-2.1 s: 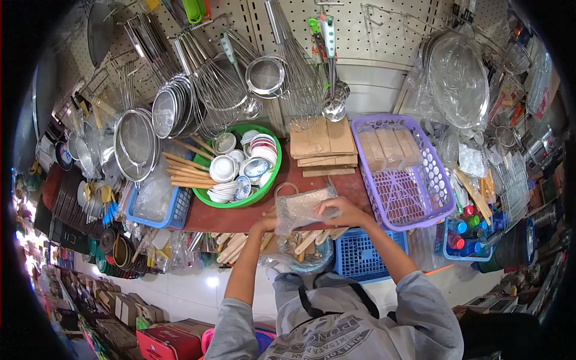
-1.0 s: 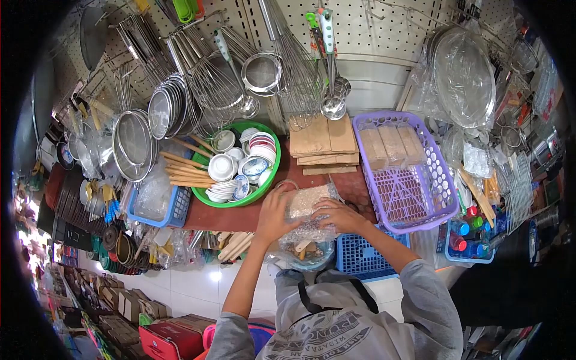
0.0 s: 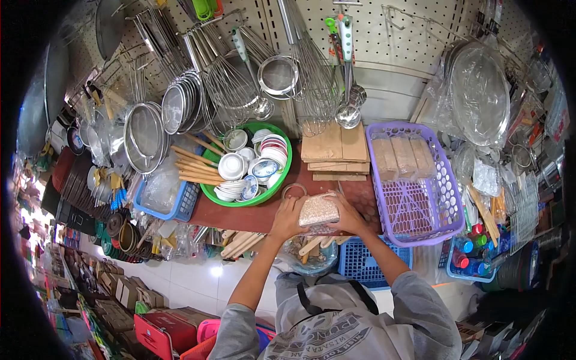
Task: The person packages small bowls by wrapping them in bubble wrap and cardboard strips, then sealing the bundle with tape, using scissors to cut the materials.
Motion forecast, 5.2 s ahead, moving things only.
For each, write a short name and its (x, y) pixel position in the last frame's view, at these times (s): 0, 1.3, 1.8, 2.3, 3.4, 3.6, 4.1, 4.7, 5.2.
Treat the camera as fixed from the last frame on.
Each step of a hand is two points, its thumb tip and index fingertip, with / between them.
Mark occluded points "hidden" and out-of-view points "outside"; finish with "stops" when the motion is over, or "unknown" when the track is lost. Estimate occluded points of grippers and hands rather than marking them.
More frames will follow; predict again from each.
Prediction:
bubble-wrapped cardboard package: (319, 211) (310, 209) (306, 238) (311, 263) (405, 210) (409, 198) (406, 181) (391, 188) (389, 188)
left hand: (307, 227)/(307, 197) (287, 242)/(294, 227) (276, 243)/(291, 237) (288, 263)/(309, 249) (385, 199)/(409, 200) (388, 187)/(412, 183) (400, 187)/(403, 171) (386, 191)/(385, 180) (386, 194)/(381, 179)
right hand: (328, 225)/(325, 199) (322, 222)/(329, 204) (318, 250)/(322, 242) (326, 273)/(325, 256) (420, 214)/(414, 194) (420, 207)/(417, 187) (409, 192)/(415, 177) (392, 197)/(402, 180) (389, 198)/(400, 180)

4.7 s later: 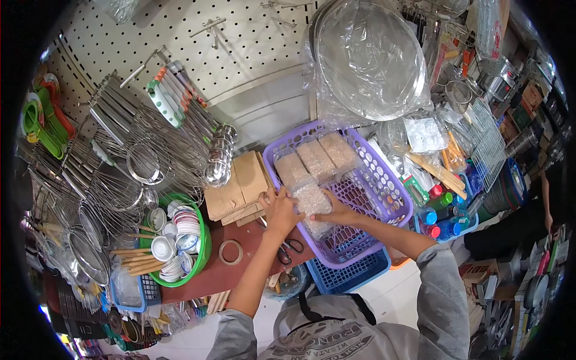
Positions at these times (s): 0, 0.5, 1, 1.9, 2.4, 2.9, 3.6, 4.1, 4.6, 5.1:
small folding cardboard box: (235, 186) (235, 186) (235, 186) (235, 186) (235, 186) (235, 186) (234, 189) (241, 193) (248, 202) (238, 231)
left hand: (303, 217)/(298, 206) (307, 218)/(295, 203) (311, 221)/(298, 203) (306, 222)/(295, 211) (309, 219)/(297, 205) (282, 225)/(279, 214) (219, 235)/(202, 217) (219, 230)/(209, 215) (217, 238)/(207, 220) (210, 257)/(204, 244)
right hand: (313, 219)/(322, 190) (311, 221)/(321, 190) (312, 219)/(322, 188) (322, 227)/(323, 192) (321, 226)/(321, 188) (300, 216)/(297, 192) (250, 218)/(243, 201) (252, 208)/(257, 183) (259, 219)/(264, 193) (241, 237)/(245, 216)

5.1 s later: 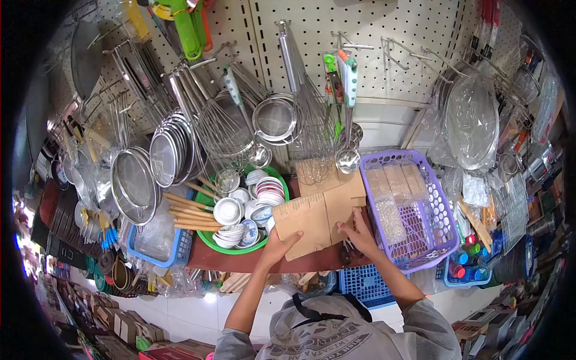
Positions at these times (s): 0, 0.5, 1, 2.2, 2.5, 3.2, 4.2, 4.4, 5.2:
small folding cardboard box: (319, 220) (286, 237) (275, 251) (290, 244) (310, 243) (323, 243) (326, 238) stops
roll of clear tape: (294, 238) (294, 238) (294, 238) (294, 238) (294, 238) (294, 238) (294, 238) (294, 238) (288, 260)
left hand: (301, 233)/(294, 220) (285, 265)/(257, 227) (266, 270)/(229, 237) (270, 262)/(250, 218) (295, 264)/(286, 234) (316, 261)/(308, 233) (319, 253)/(312, 229) (314, 259)/(310, 233) (284, 277)/(283, 269)
right hand: (339, 224)/(345, 207) (313, 236)/(306, 218) (287, 254)/(279, 225) (292, 254)/(296, 221) (319, 255)/(322, 218) (330, 255)/(337, 225) (340, 245)/(338, 225) (345, 248)/(337, 230) (292, 274)/(283, 261)

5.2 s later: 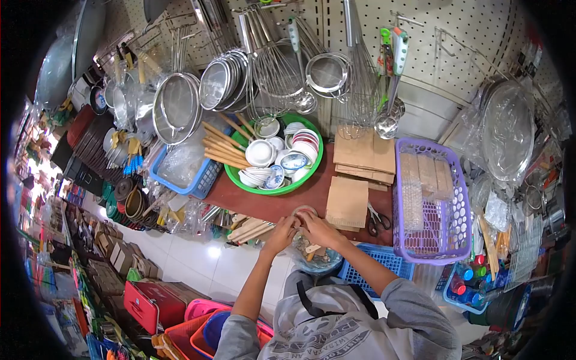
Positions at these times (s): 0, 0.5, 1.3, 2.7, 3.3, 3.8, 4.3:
roll of clear tape: (304, 217) (289, 202) (286, 176) (287, 179) (286, 181) stops
left hand: (296, 230)/(297, 222) (266, 198)/(266, 193) (277, 172)/(284, 164) (284, 180)/(282, 157) (275, 173)/(283, 160) (274, 176)/(283, 164) (275, 176)/(285, 166)
right hand: (304, 229)/(299, 214) (298, 207)/(296, 214) (288, 185)/(287, 193) (286, 185)/(284, 192) (285, 186)/(281, 192) (282, 187)/(283, 197) (285, 190)/(285, 197)

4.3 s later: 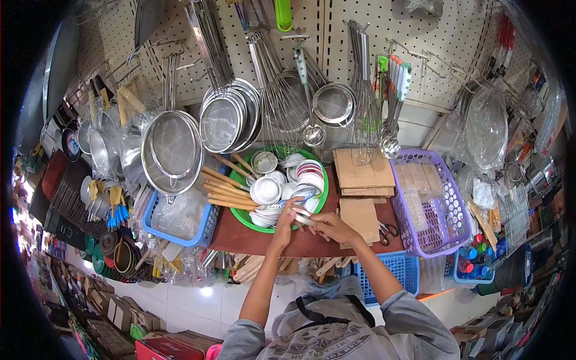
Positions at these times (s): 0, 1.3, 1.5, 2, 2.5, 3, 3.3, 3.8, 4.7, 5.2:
roll of clear tape: (303, 218) (303, 216) (301, 214) (300, 214) (298, 210) (298, 209) (299, 212) (298, 213) (294, 210) (290, 209)
left hand: (298, 212)/(301, 201) (295, 207)/(304, 203) (291, 205)/(302, 200) (290, 204)/(300, 197) (290, 200)/(299, 196) (289, 199)/(300, 196) (293, 200)/(299, 195) (295, 202)/(298, 195) (284, 199)/(294, 193) (278, 200)/(291, 194)
right hand: (312, 225)/(311, 231) (312, 223)/(307, 228) (312, 223)/(307, 229) (311, 220)/(313, 230) (308, 215)/(314, 228) (308, 216)/(311, 227) (309, 218)/(309, 226) (306, 221)/(305, 229) (302, 215)/(305, 224) (303, 218)/(302, 224)

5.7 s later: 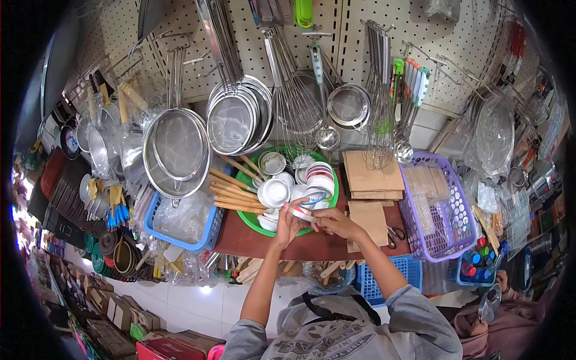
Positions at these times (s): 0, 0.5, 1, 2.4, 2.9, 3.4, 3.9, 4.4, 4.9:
left hand: (287, 203)/(306, 199) (291, 204)/(304, 198) (286, 205)/(301, 196) (282, 207)/(295, 196) (280, 205)/(294, 195) (273, 210)/(289, 197) (279, 209)/(289, 199) (276, 210)/(291, 201) (281, 203)/(294, 202)
right hand: (317, 221)/(317, 229) (318, 218)/(320, 226) (318, 218)/(318, 227) (313, 214)/(319, 223) (311, 210)/(321, 217) (306, 214)/(312, 222) (309, 212)/(312, 220) (308, 215)/(308, 223) (309, 212)/(315, 219)

